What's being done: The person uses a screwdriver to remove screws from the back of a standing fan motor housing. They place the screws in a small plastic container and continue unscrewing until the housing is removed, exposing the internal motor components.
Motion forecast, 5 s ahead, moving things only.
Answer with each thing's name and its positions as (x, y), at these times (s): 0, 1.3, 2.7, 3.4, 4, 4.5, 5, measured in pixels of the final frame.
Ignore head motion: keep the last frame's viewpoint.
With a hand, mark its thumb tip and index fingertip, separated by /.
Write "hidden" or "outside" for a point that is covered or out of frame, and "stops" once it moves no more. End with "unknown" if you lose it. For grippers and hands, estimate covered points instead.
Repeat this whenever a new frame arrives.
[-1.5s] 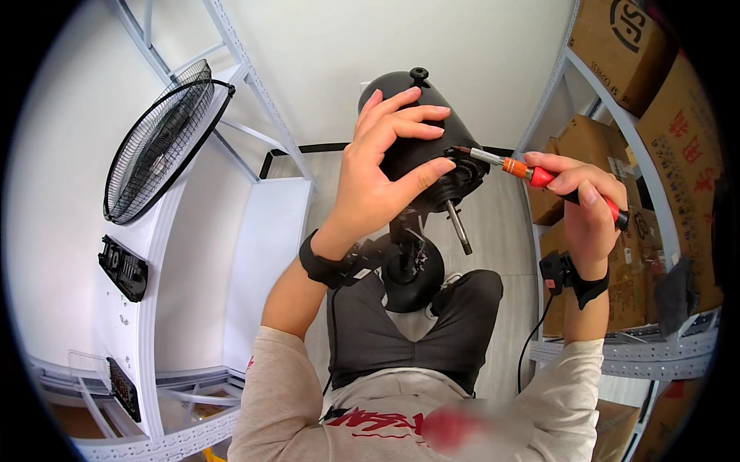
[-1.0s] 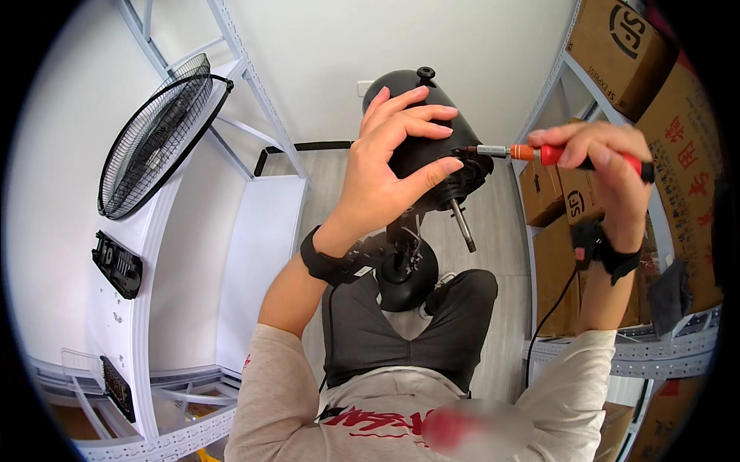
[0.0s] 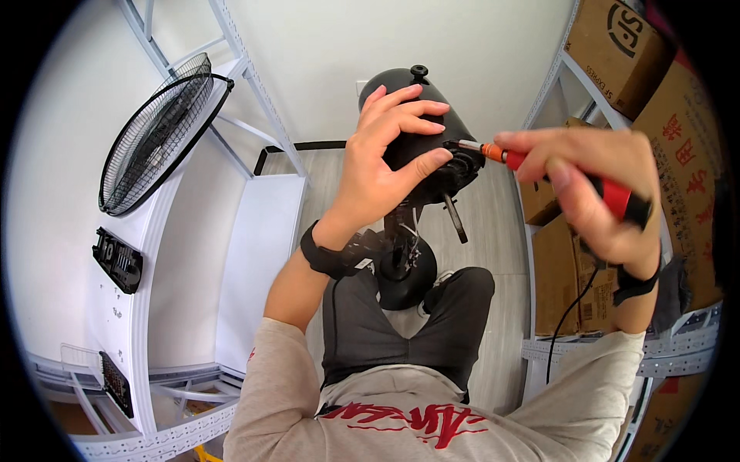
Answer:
red and black screwdriver: (520, 162) (483, 189) (518, 195) (505, 187) (484, 213) (515, 216) (487, 170)
left hand: (443, 153)/(433, 132) (448, 150)/(432, 127) (428, 144)/(413, 121) (420, 133)/(400, 111) (415, 129)/(402, 111) (423, 135)/(407, 115) (426, 139)/(410, 120)
right hand: (557, 175)/(536, 175) (495, 234)/(496, 214) (530, 219)/(519, 203) (531, 193)/(515, 185) (484, 238)/(492, 221) (497, 185)/(495, 179) (448, 175)/(466, 159)

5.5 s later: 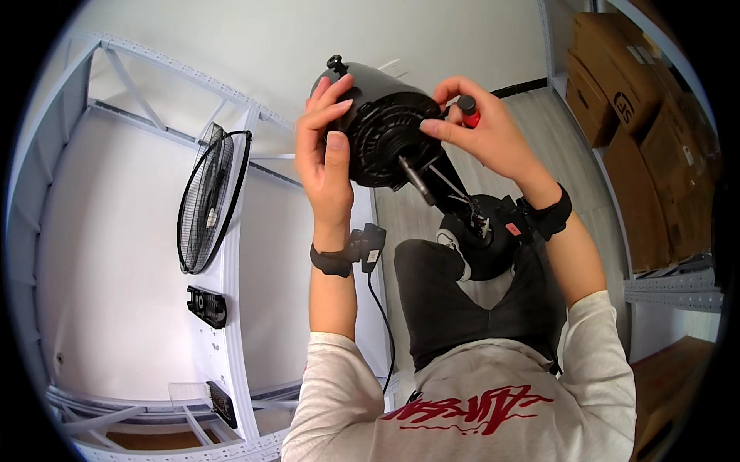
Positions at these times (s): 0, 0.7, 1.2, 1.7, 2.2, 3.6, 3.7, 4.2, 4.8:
red and black screwdriver: (468, 112) (516, 173) (533, 187) (537, 175) (517, 180) (444, 142) (441, 140) (443, 144) (447, 143)
black standing fan with motor housing: (385, 133) (387, 133) (377, 132) (375, 155) (345, 127) (368, 108) (366, 105) (373, 100) (368, 108)
left hand: (334, 132)/(349, 103) (332, 176)/(297, 147) (405, 155)/(413, 127) (382, 166)/(404, 149) (383, 161)/(365, 135) (360, 69)/(324, 35) (367, 66)/(334, 41) (379, 65)/(352, 45) (383, 81)/(350, 47)
right hand: (424, 127)/(433, 106) (511, 127)/(498, 153) (518, 152)/(510, 177) (520, 143)/(515, 171) (512, 147)/(502, 160) (456, 159)/(450, 138) (452, 157)/(448, 137) (454, 160)/(450, 139) (460, 161)/(453, 139)

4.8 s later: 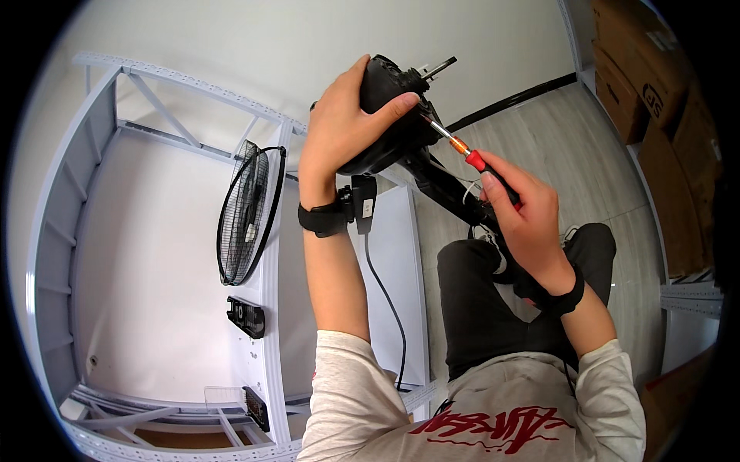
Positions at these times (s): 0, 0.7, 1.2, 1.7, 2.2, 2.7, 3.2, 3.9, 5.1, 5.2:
red and black screwdriver: (474, 159) (473, 161) (466, 162) (487, 126) (484, 105) (479, 97) (473, 100) (486, 162) (479, 175) (478, 174)
black standing fan with motor housing: (391, 129) (394, 127) (398, 126) (396, 127) (393, 128) (390, 111) (394, 111) (400, 124) (396, 120) (395, 116)
left hand: (406, 97)/(369, 63) (412, 99)/(369, 61) (418, 103)/(377, 64) (410, 106)/(371, 60) (416, 113)/(371, 63) (418, 119)/(371, 63) (422, 126)/(374, 65) (410, 139)/(367, 66) (412, 130)/(369, 66) (413, 129)/(370, 66)
right hand: (488, 178)/(480, 155) (488, 179)/(483, 156) (474, 186)/(477, 159) (503, 130)/(491, 125) (494, 104)/(483, 108) (488, 93)/(476, 101) (482, 94)/(468, 101) (493, 174)/(486, 167) (484, 186)/(484, 171) (482, 186)/(482, 171)

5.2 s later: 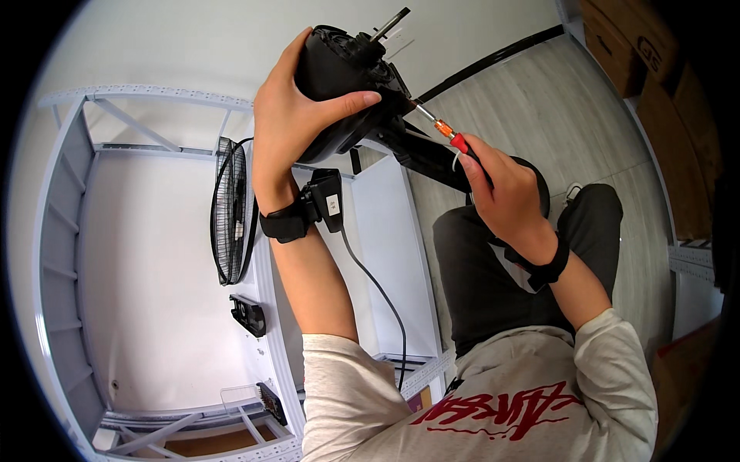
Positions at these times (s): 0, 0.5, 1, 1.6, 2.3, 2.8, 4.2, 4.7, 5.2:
red and black screwdriver: (459, 142) (466, 140) (461, 140) (463, 112) (459, 66) (471, 108) (458, 137) (456, 124) (462, 79)
right hand: (465, 156)/(464, 139) (472, 154)/(467, 139) (469, 155)/(467, 145) (474, 116)/(473, 129) (468, 60)/(467, 71) (480, 113)/(468, 107) (463, 150)/(462, 137) (461, 136)/(460, 125) (472, 78)/(462, 84)

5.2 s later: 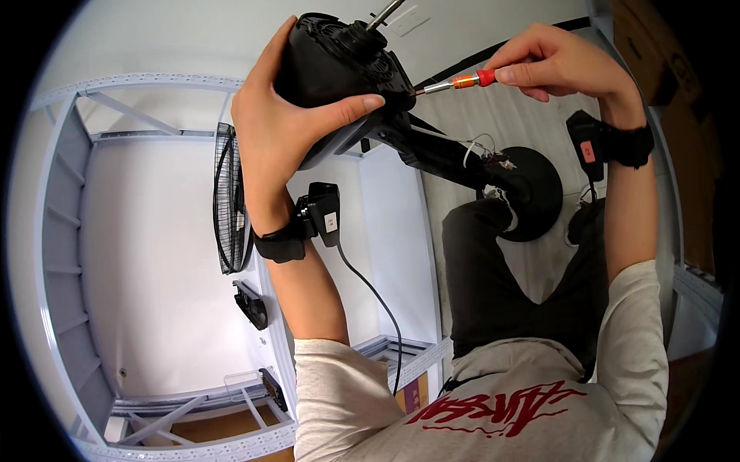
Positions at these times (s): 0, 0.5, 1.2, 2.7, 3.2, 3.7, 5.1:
red and black screwdriver: (486, 77) (467, 59) (483, 89) (496, 96) (482, 62) (491, 87) (473, 64)
black standing fan with motor housing: (347, 88) (348, 89) (354, 86) stops
left hand: (371, 102)/(305, 30) (371, 114)/(305, 28) (380, 106)/(311, 24) (375, 88)/(313, 15) (373, 94)/(312, 18) (387, 91)/(313, 25) (381, 107)/(312, 23)
right hand: (499, 79)/(485, 83) (479, 54)/(468, 67) (498, 89)/(483, 94) (506, 104)/(506, 106) (493, 59)/(485, 67) (505, 88)/(489, 80) (483, 63)/(470, 69)

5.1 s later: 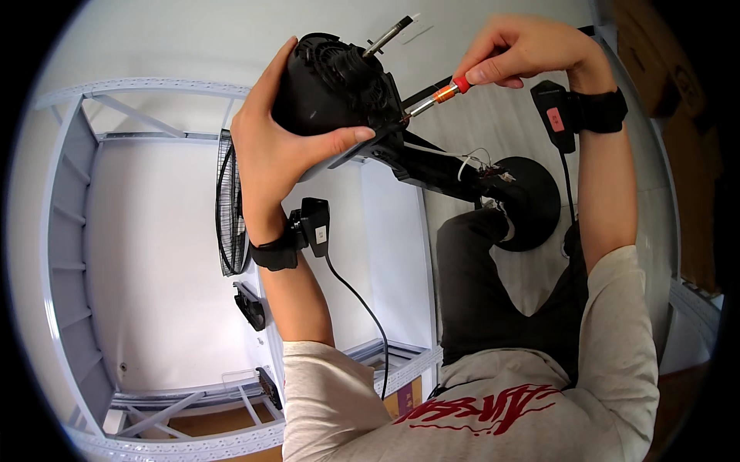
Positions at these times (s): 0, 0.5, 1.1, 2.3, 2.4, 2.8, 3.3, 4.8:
red and black screwdriver: (460, 84) (440, 85) (478, 152) (453, 181) (454, 181) (454, 176) (447, 170) (436, 85)
left hand: (366, 132)/(301, 47) (365, 141)/(298, 50) (361, 137)/(295, 50) (365, 131)/(299, 48) (365, 132)/(297, 48) (361, 128)/(297, 48) (357, 123)/(297, 50) (358, 153)/(287, 54)
right hand: (469, 84)/(458, 89) (448, 83)/(437, 97) (486, 164)/(475, 138) (460, 204)/(463, 168) (457, 205)/(464, 167) (454, 196)/(459, 159) (446, 186)/(450, 152) (440, 81)/(429, 94)

